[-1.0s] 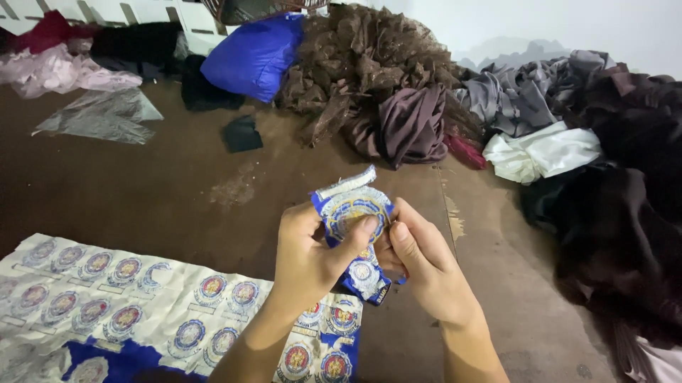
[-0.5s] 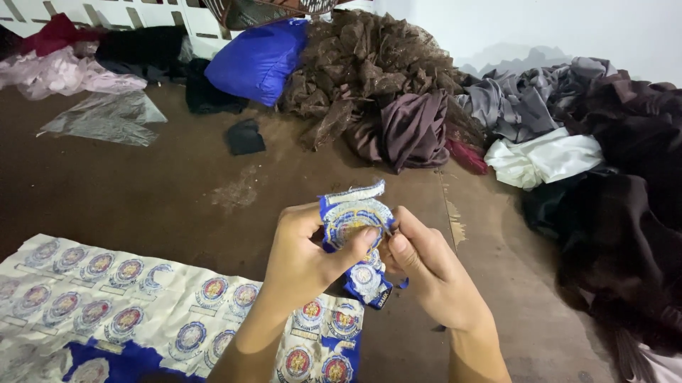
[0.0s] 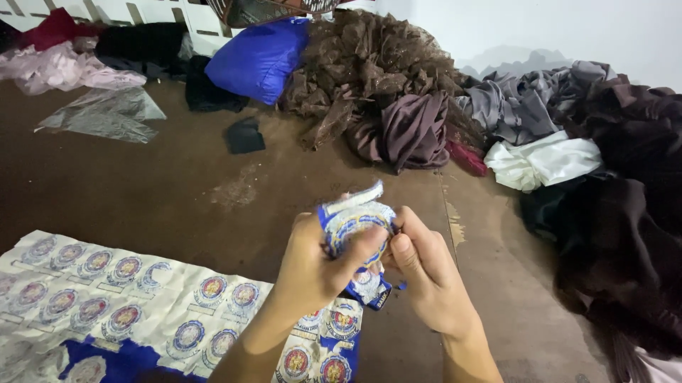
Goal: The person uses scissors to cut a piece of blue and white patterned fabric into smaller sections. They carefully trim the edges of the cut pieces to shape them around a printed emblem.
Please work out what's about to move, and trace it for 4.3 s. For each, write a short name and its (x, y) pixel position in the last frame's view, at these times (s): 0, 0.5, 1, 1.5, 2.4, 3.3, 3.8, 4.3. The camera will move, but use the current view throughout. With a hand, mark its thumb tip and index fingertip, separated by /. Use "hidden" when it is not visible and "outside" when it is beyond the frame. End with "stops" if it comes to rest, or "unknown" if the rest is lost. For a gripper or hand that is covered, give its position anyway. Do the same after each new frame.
small scissors: (395, 231) hidden hidden hidden hidden (394, 247) stops
left hand: (377, 225)/(360, 249) (369, 215)/(363, 233) (365, 211)/(359, 227) (376, 219)/(367, 223) (377, 220)/(365, 236) (369, 223)/(360, 232) (370, 225)/(360, 233) (369, 227)/(357, 240)
right hand: (396, 236)/(400, 257) (394, 234)/(395, 255) (395, 234)/(390, 258) (397, 229)/(393, 253) (398, 230)/(391, 256) (402, 244)/(401, 273) (398, 244)/(394, 274) (395, 244)/(396, 269)

